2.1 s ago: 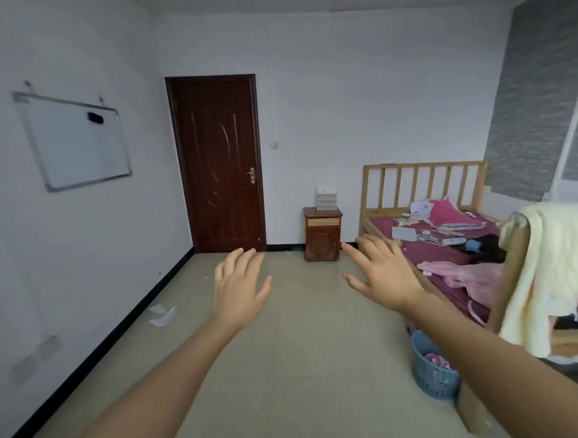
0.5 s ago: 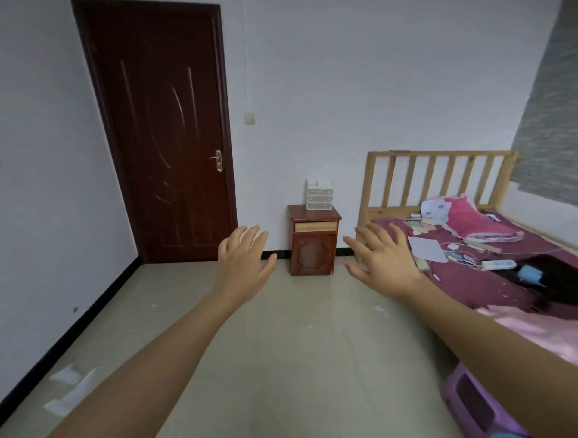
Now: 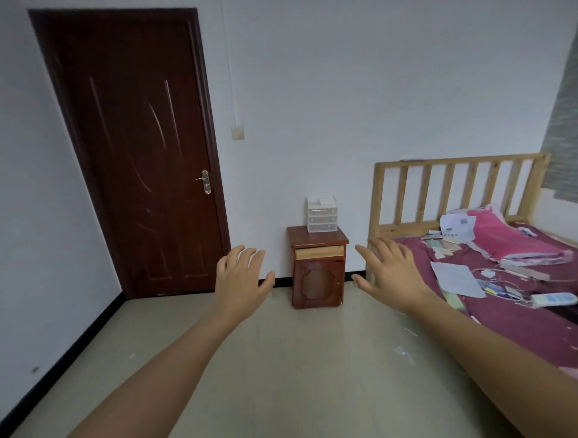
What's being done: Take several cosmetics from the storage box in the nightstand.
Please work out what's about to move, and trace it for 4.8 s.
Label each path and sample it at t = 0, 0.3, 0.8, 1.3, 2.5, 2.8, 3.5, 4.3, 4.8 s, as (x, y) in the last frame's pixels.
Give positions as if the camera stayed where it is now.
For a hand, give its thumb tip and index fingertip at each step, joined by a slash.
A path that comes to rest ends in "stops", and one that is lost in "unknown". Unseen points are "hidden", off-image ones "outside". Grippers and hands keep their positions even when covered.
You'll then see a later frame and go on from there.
left hand: (270, 273)/(260, 267) (272, 248)/(263, 248) (270, 212)/(264, 216) (289, 209)/(286, 212) (308, 202)/(303, 204) (314, 209)/(310, 209) (313, 206)/(308, 209) (311, 204)/(313, 206) (311, 206)/(311, 206)
right hand: (354, 276)/(359, 250) (336, 255)/(344, 247) (313, 211)/(318, 202) (320, 215)/(326, 212) (329, 201)/(333, 200) (331, 206)/(334, 203) stops

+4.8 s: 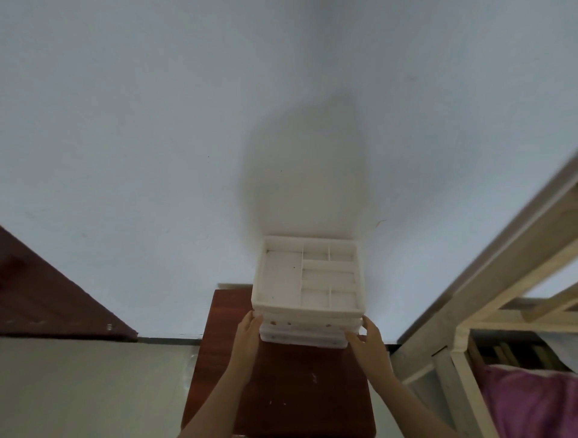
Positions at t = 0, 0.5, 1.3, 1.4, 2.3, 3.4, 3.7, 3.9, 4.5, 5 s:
clear plastic organizer drawer: (305, 329) (306, 338) (305, 349) stops
gold tube and brown makeup pencil: hidden hidden (302, 342) (302, 342) (297, 342) (348, 335) (371, 342) (383, 350) (387, 362) (374, 359)
blue and silver makeup pens: hidden hidden (288, 359) (288, 359) (288, 359) (303, 361) (305, 345) (304, 342) (235, 318) (225, 354)
left hand: (260, 314)/(264, 305) (254, 347)/(250, 334) (249, 367)/(248, 354) (249, 367)/(248, 354) (250, 352)/(247, 340) (286, 362)/(288, 353) (291, 344)/(292, 339) (293, 344)/(291, 340) (241, 325)/(238, 324) (235, 359)/(237, 353)
right hand: (345, 328)/(348, 314) (353, 372)/(359, 348) (354, 386)/(363, 364) (354, 385)/(362, 363) (312, 340)/(310, 333) (357, 343)/(362, 354) (374, 358)/(381, 369) (384, 367)/(387, 379) (382, 378)/(379, 388) (367, 372)/(364, 378)

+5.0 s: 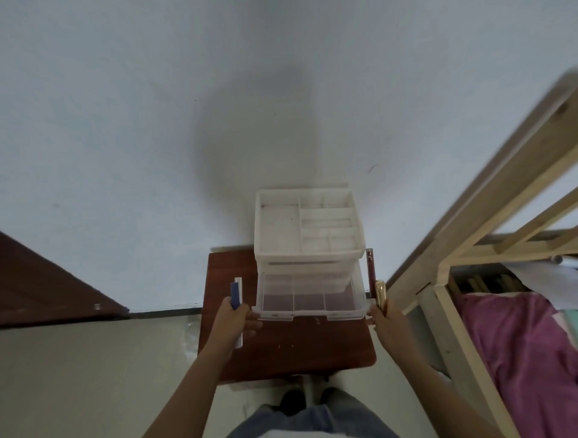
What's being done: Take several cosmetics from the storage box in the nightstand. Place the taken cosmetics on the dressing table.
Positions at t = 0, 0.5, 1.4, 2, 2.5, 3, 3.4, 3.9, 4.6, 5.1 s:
clear plastic organizer drawer: (311, 296) (311, 289) (304, 281) (304, 281) hidden hidden hidden hidden hidden hidden
gold tube and brown makeup pencil: (377, 290) (375, 276) (344, 255) (288, 266) outside outside outside outside hidden hidden
blue and silver makeup pens: (237, 303) (238, 290) (245, 277) (213, 353) outside hidden hidden hidden hidden hidden
left hand: (246, 307)/(247, 302) (249, 295)/(251, 291) (262, 283)/(260, 279) (218, 342)/(220, 342) outside unknown
right hand: (371, 303)/(368, 309) (368, 288)/(367, 290) (342, 267)/(342, 268) (296, 273)/(299, 272) outside outside outside outside unknown

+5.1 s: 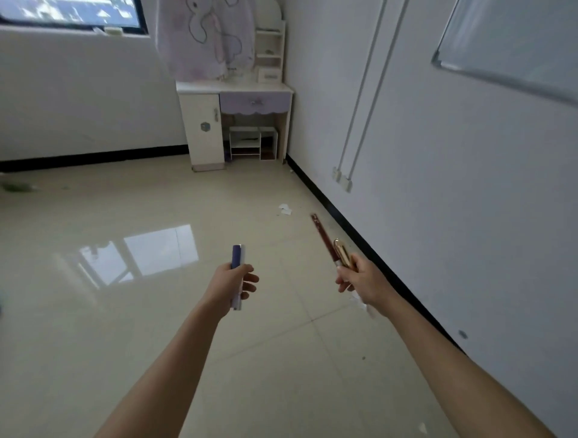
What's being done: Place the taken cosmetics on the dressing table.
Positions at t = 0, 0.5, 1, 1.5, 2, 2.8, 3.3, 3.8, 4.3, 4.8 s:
gold tube and brown makeup pencil: (340, 256) (326, 181) (264, 141) (238, 110) (234, 82) (198, 69) (203, 72) (203, 70) (198, 75) (197, 81)
blue and silver makeup pens: (238, 270) (260, 183) (208, 159) (193, 115) (199, 83) (168, 74) (175, 75) (179, 72) (175, 78) (183, 81)
left hand: (251, 269)/(252, 272) (267, 185)/(269, 187) (213, 161)/(215, 162) (198, 119)/(200, 118) (203, 86)/(204, 87) (172, 78)/(173, 77) (179, 79)/(179, 78) (181, 76)/(182, 74) (176, 80)/(177, 80) (182, 83)/(182, 84)
right hand: (336, 267)/(336, 269) (324, 190)/(325, 192) (264, 149)/(268, 150) (238, 117)/(240, 118) (234, 87)/(235, 89) (198, 75)/(199, 73) (204, 77)/(205, 76) (203, 74)/(204, 75) (199, 78)/(199, 79) (198, 85)/(198, 84)

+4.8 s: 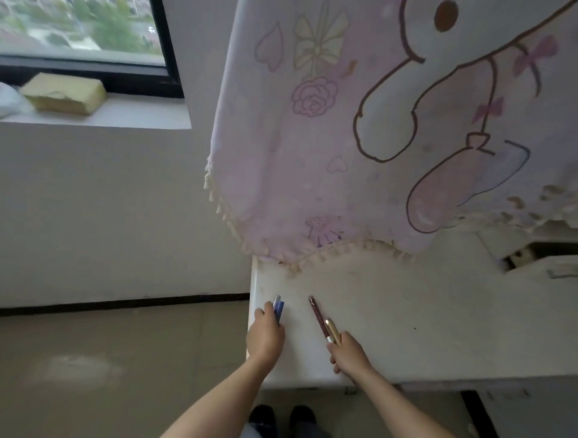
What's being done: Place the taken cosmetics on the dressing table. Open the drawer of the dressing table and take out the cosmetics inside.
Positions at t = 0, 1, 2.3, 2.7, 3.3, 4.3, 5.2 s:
gold tube and brown makeup pencil: (330, 331) (300, 312) (293, 317) stops
left hand: (272, 322)/(271, 314) (280, 316)/(274, 324) (272, 316)/(267, 318) (267, 317)/(267, 316) (267, 325)/(265, 301) outside/(425, 426) (536, 423)/(515, 421)
right hand: (329, 343)/(332, 347) (305, 311)/(313, 316) (296, 313)/(303, 309) (298, 320)/(304, 311) (315, 329)/(325, 315) outside outside

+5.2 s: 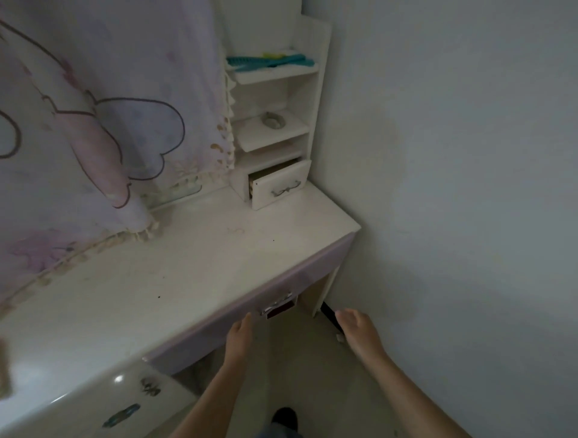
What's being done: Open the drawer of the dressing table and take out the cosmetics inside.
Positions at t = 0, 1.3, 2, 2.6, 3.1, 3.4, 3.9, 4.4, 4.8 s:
wide lilac-fronted drawer: (269, 301) (270, 294) (300, 337) (302, 346) (301, 342) (302, 343) (300, 348) stops
left hand: (248, 315)/(249, 322) (234, 302)/(257, 304) (261, 353)/(279, 351) (263, 365)/(276, 355) (261, 358)/(273, 351) (261, 359)/(269, 353) (269, 356)/(285, 359) (230, 359)/(232, 361) (243, 362)/(234, 367)
right hand: (334, 311)/(335, 315) (288, 272)/(285, 282) (319, 310)/(312, 318) (322, 320)/(315, 320) (321, 317)/(314, 317) (320, 318)/(313, 318) (317, 336)/(315, 346) (277, 326)/(274, 325) (271, 334)/(260, 332)

